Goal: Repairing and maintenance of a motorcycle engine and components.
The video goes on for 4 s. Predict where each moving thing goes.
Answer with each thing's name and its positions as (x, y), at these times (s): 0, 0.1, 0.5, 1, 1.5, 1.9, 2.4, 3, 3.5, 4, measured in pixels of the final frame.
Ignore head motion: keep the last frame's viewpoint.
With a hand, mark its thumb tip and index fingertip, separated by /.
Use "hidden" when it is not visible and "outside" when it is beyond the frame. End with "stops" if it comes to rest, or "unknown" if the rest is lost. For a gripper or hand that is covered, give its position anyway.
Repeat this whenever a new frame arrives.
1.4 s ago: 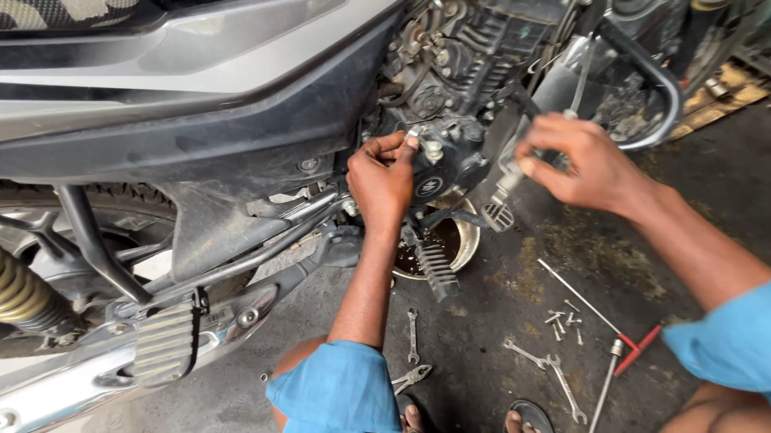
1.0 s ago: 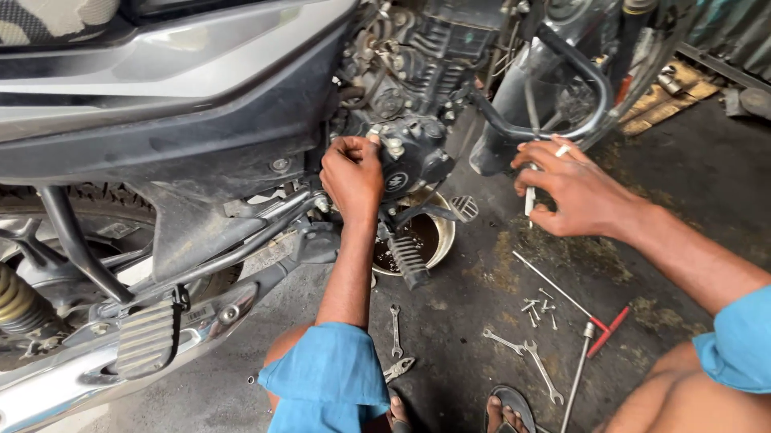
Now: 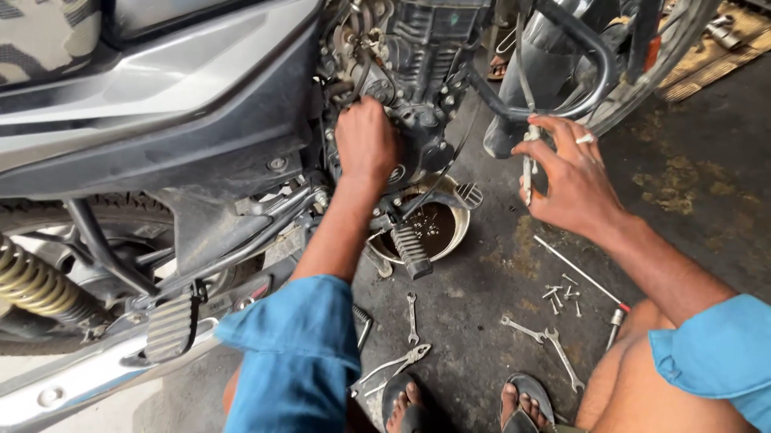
clutch cable with metal adjuster end: (531, 140) (531, 146) (528, 143) (523, 142) (514, 144) (483, 148) (458, 144) stops
black engine clutch cover: (411, 147) (411, 147) (411, 147) (411, 147) (411, 147) (411, 147) (392, 159) (392, 162) (383, 156) (383, 158)
left hand: (380, 126)/(372, 121) (375, 134)/(370, 118) (386, 144)/(380, 117) (383, 141)/(379, 114) (393, 139)/(355, 125) (369, 194)/(363, 200) (383, 214)/(340, 208) (369, 211)/(329, 203) (366, 207)/(324, 192) (363, 206)/(322, 192)
right hand: (527, 189)/(518, 155) (527, 187)/(518, 160) (522, 186)/(513, 159) (516, 185)/(509, 150) (506, 183)/(506, 141) (476, 205)/(493, 157) (435, 158)/(454, 148) (431, 145)/(433, 155) (426, 140)/(427, 151) (427, 142)/(427, 152)

